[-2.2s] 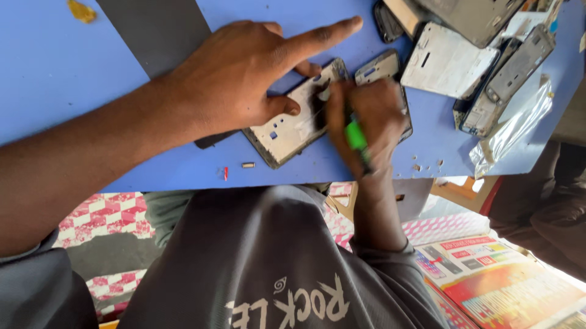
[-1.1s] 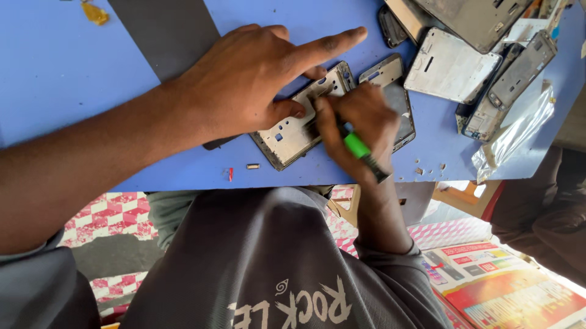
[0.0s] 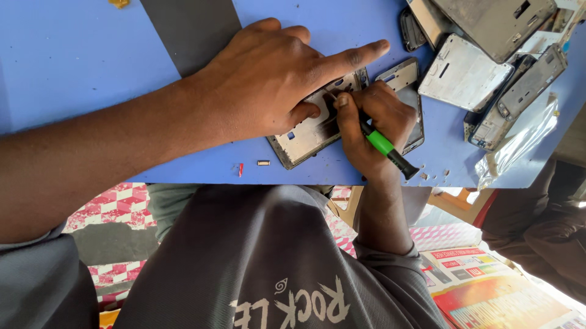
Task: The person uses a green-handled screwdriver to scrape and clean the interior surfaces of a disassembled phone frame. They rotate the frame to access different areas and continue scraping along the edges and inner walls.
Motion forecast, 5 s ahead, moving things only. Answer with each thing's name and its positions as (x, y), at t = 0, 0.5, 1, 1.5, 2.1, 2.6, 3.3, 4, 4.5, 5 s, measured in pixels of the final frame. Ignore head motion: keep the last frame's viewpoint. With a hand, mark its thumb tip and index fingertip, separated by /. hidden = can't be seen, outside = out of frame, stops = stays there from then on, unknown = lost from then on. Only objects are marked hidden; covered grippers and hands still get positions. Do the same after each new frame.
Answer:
green-handled screwdriver: (375, 139) (359, 150) (374, 139) (384, 130) (423, 152) (366, 144) (356, 149) (350, 160) (323, 171) (362, 148)
silver phone frame with black rim: (317, 119) (321, 122) (320, 121) (318, 119) (319, 113) (322, 117) (325, 115) (326, 114) stops
left hand: (312, 111)/(383, 43) (310, 114)/(398, 53) (320, 100)/(403, 54) (314, 98)/(397, 36) (281, 151)/(332, 45) (297, 181)/(275, 97) (296, 177)/(270, 106) (296, 171)/(272, 108) (297, 165)/(272, 108) (297, 168)/(276, 102)
right hand: (344, 96)/(344, 102) (337, 95)/(337, 104) (348, 89)/(350, 98) (357, 81)/(359, 93) (416, 103)/(400, 108) (341, 134)/(356, 109) (338, 123)/(340, 112) (323, 121)/(326, 121) (322, 120)/(322, 120) (329, 116)/(327, 116)

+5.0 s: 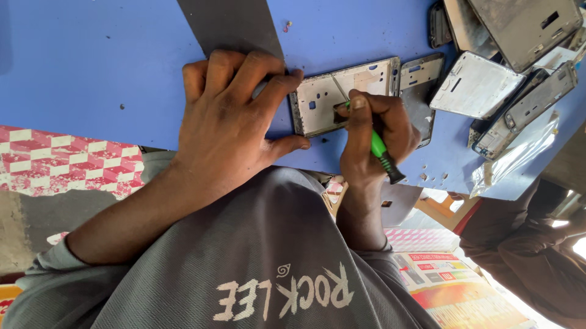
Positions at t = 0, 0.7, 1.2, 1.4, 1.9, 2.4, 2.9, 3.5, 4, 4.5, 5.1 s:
green-handled screwdriver: (371, 137) (341, 139) (335, 139) (337, 139) (341, 141) (348, 145) (351, 150) (362, 144) (370, 154) stops
silver phone frame with black rim: (344, 97) (344, 93) (346, 94) (348, 96) (347, 93) (347, 95) (348, 94) (350, 97) (354, 102) stops
left hand: (303, 150)/(293, 79) (299, 147)/(293, 70) (303, 143)/(287, 70) (302, 144)/(288, 71) (303, 144)/(288, 75) (305, 146)/(290, 79) (305, 147)/(290, 80) (309, 149)/(293, 83) (310, 145)/(297, 79) (310, 147)/(301, 80) (310, 138)/(306, 72)
right hand: (342, 101)/(340, 101) (329, 109)/(326, 105) (316, 108)/(319, 105) (318, 104)/(322, 104) (316, 109)/(322, 110) (316, 115)/(325, 119) (320, 117)/(327, 120) (329, 118)/(334, 121) (332, 134)/(334, 137) (339, 138)/(339, 136) (337, 134)/(334, 135)

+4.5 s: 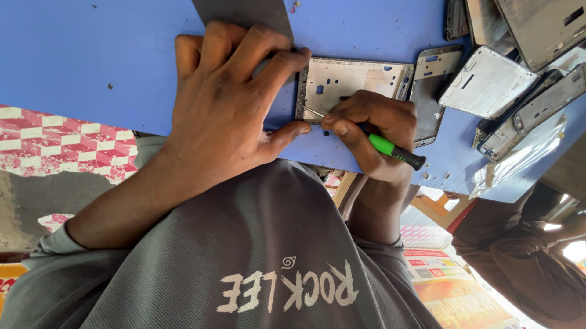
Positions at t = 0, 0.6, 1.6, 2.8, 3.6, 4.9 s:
green-handled screwdriver: (371, 140) (369, 138) (372, 133) (364, 139) (366, 133) (412, 126)
left hand: (306, 132)/(300, 60) (306, 123)/(305, 51) (305, 121)/(306, 45) (304, 116)/(310, 41) (302, 116)/(309, 40) (278, 54)/(285, 14)
right hand: (337, 124)/(336, 122) (334, 120)/(331, 121) (338, 111)/(331, 116) (331, 111)/(325, 115) (333, 106)/(327, 110) (363, 108)/(421, 84)

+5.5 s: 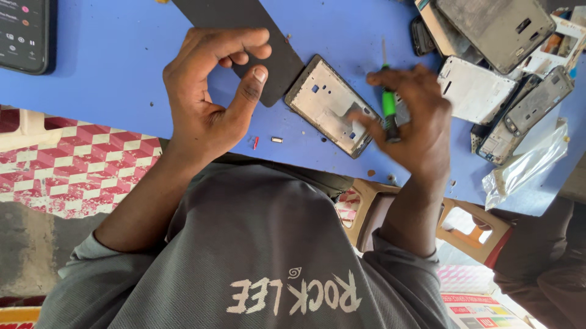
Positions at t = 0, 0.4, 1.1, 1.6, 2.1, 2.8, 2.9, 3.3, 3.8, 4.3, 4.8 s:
green-handled screwdriver: (388, 96) (398, 94) (399, 119) (406, 111) (411, 91) (351, 132) (360, 123) (353, 113) (346, 123) (365, 115) (348, 122)
silver phone frame with black rim: (332, 106) (338, 95) (384, 47) (403, 41) (350, 79) (327, 87) (328, 90) (326, 87) (324, 77) (323, 79) (319, 78)
left hand: (267, 67)/(258, 41) (270, 69)/(262, 43) (276, 71)/(264, 46) (275, 70)/(264, 44) (261, 70)/(275, 41) (281, 105)/(320, 24) (283, 114)/(327, 29) (297, 110)/(338, 30) (297, 109)/(343, 30) stops
right hand: (347, 111)/(375, 77) (370, 87)/(388, 81) (401, 97)/(399, 97) (406, 92)/(401, 90) (397, 79)/(418, 69) (341, 121)/(337, 121) (339, 117)/(344, 109) (343, 109)/(335, 84) (335, 113)/(334, 99) (347, 109)/(344, 94) (344, 109)/(344, 105)

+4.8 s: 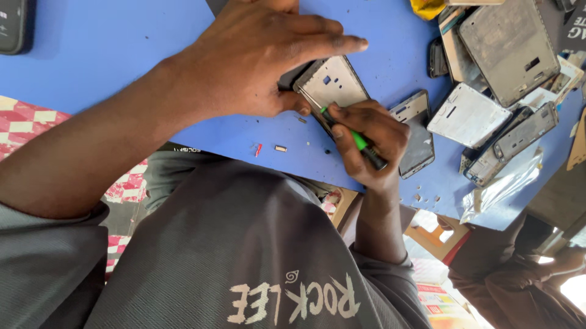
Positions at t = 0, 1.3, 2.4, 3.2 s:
green-handled screwdriver: (348, 132) (346, 129) (366, 114) (362, 112)
left hand: (301, 114)/(360, 45) (302, 111)/(359, 46) (298, 116)/(365, 36) (298, 118)/(366, 25)
right hand: (345, 118)/(346, 114) (337, 123)/(339, 110) (355, 104)/(356, 95) (354, 98)/(356, 92)

